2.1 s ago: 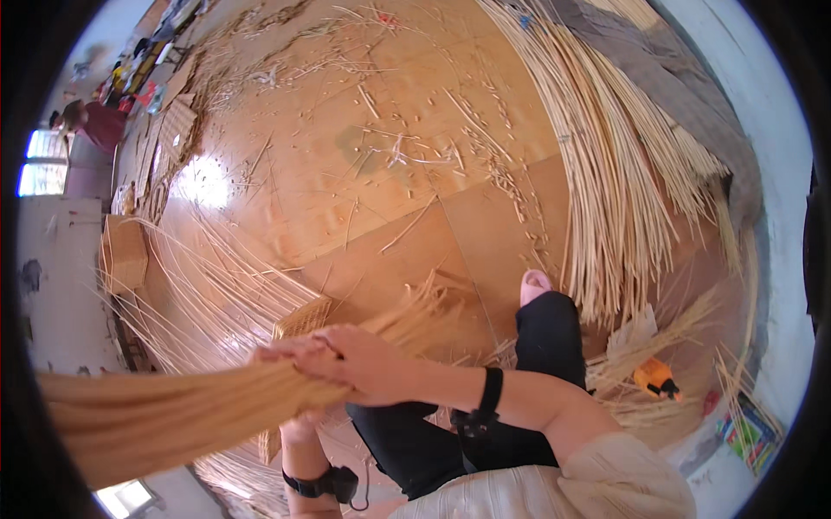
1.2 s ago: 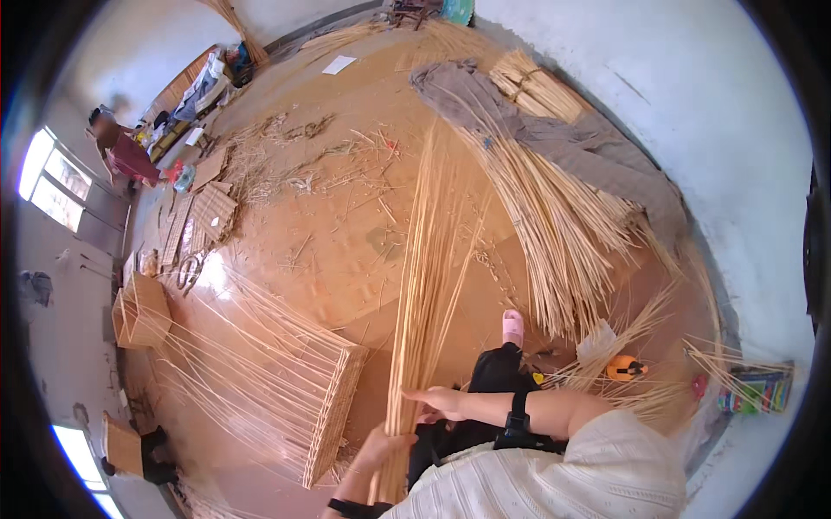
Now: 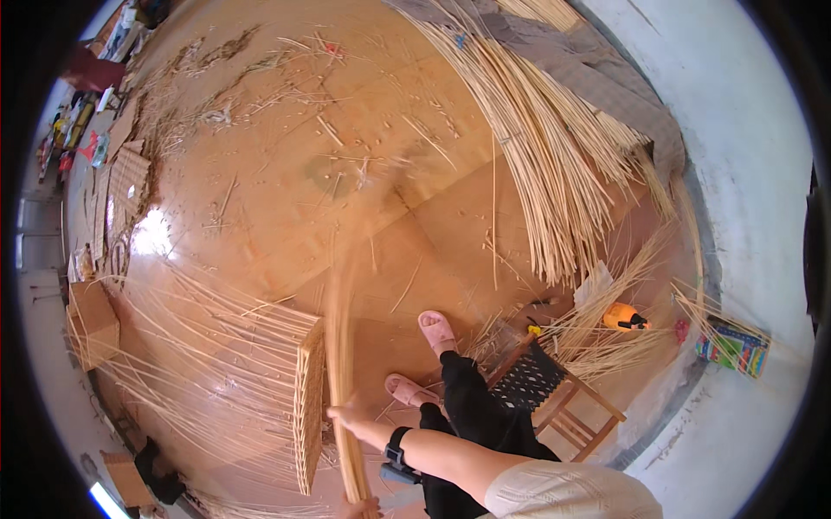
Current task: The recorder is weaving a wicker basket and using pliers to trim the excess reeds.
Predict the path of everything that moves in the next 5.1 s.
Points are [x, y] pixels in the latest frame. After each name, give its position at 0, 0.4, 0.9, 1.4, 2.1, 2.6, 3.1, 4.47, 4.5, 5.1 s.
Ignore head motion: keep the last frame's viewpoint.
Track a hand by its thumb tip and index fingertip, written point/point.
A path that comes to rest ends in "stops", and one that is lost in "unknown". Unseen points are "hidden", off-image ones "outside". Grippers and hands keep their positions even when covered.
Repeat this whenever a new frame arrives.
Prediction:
bundle of long reeds: [340, 383] [347, 447] [455, 440] [341, 480] [434, 435] [371, 364] [231, 328] [275, 193] [286, 183] [252, 100]
left hand: [398, 506]/[392, 492] outside outside outside outside/[350, 513] [359, 495]/[352, 478] [295, 452]/[288, 443] [296, 359]/[279, 346] [308, 353]/[289, 338] [242, 126]/[240, 149]
right hand: [331, 412]/[340, 402] [335, 485]/[348, 461] [416, 454]/[431, 444] [327, 499]/[338, 481] [391, 457]/[397, 451] [358, 397]/[364, 395] [238, 364]/[254, 344] [249, 257]/[258, 258] [265, 244]/[274, 244] [247, 122]/[255, 127]

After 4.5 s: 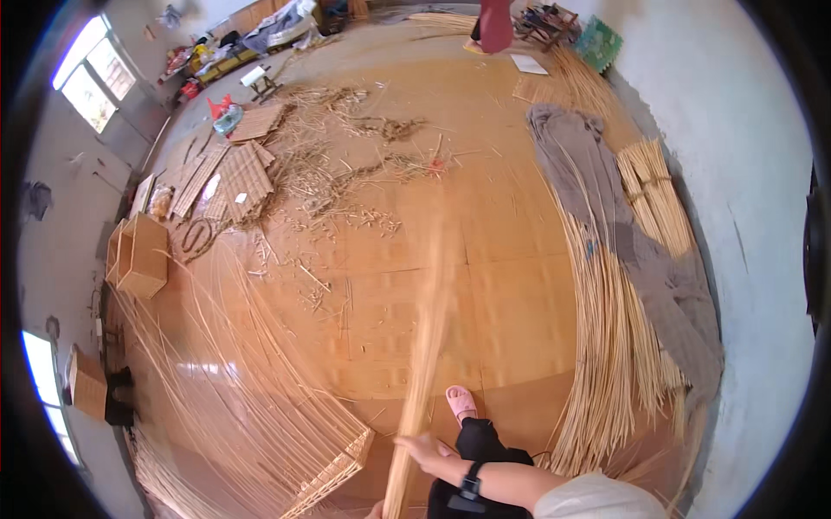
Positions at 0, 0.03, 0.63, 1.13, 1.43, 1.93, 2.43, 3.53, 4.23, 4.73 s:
bundle of long reeds: [417, 400] [430, 399] [414, 270] [417, 248] [504, 229] [375, 182] [392, 220] [337, 344] [397, 331] [581, 426]
left hand: [401, 518]/[380, 498] outside/[390, 497] [416, 343]/[400, 343] [434, 356]/[408, 346] [487, 305]/[465, 302] [403, 243]/[381, 243] [406, 284]/[379, 283] [371, 445]/[341, 430] [512, 439]/[455, 440] [694, 418]/[662, 438]
right hand: [381, 438]/[387, 439] [399, 438]/[404, 438] [402, 287]/[405, 292] [406, 279]/[410, 286] [483, 258]/[485, 261] [375, 200]/[379, 203] [383, 257]/[385, 259] [331, 380]/[336, 381] [412, 377]/[418, 367] [601, 437]/[595, 429]

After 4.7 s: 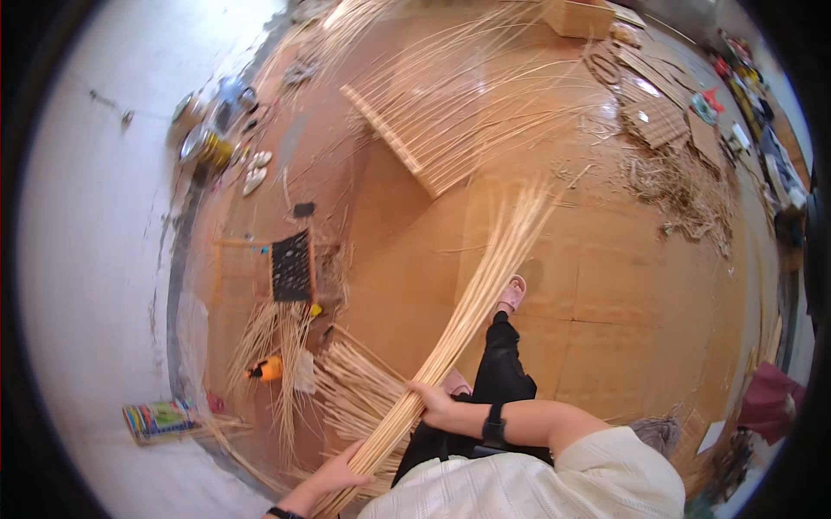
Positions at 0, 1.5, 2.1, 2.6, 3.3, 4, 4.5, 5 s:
bundle of long reeds: [435, 367] [513, 439] [624, 359] [538, 406] [646, 323] [653, 359] [620, 445] [703, 379]
left hand: [379, 480]/[371, 443] outside/[534, 507] [625, 448]/[601, 433] [618, 461]/[591, 459] [645, 415]/[624, 398] [647, 441]/[631, 426] [645, 494]/[631, 483] [699, 438]/[686, 422]
right hand: [408, 385]/[415, 384] [507, 471]/[507, 465] [608, 379]/[606, 377] [543, 430]/[543, 429] [637, 341]/[633, 339] [637, 363]/[633, 363] [612, 468]/[612, 462] [697, 354]/[692, 357]

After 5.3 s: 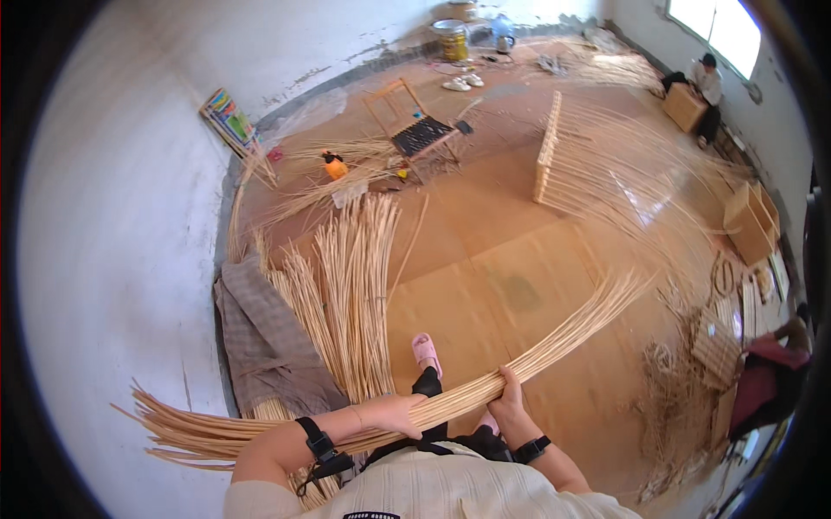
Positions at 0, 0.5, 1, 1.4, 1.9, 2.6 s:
bundle of long reeds: [474, 392] [420, 160] [315, 53] [325, 78] [288, 126] [342, 131]
left hand: [421, 437]/[428, 405] [378, 224]/[379, 189] [371, 73]/[350, 74] [378, 71]/[358, 74] [324, 108]/[305, 121] [325, 141]/[318, 159]
right hand: [500, 370]/[500, 369] [441, 123]/[449, 121] [322, 51]/[324, 36] [334, 87]/[324, 77] [301, 132]/[282, 131] [352, 135]/[330, 147]

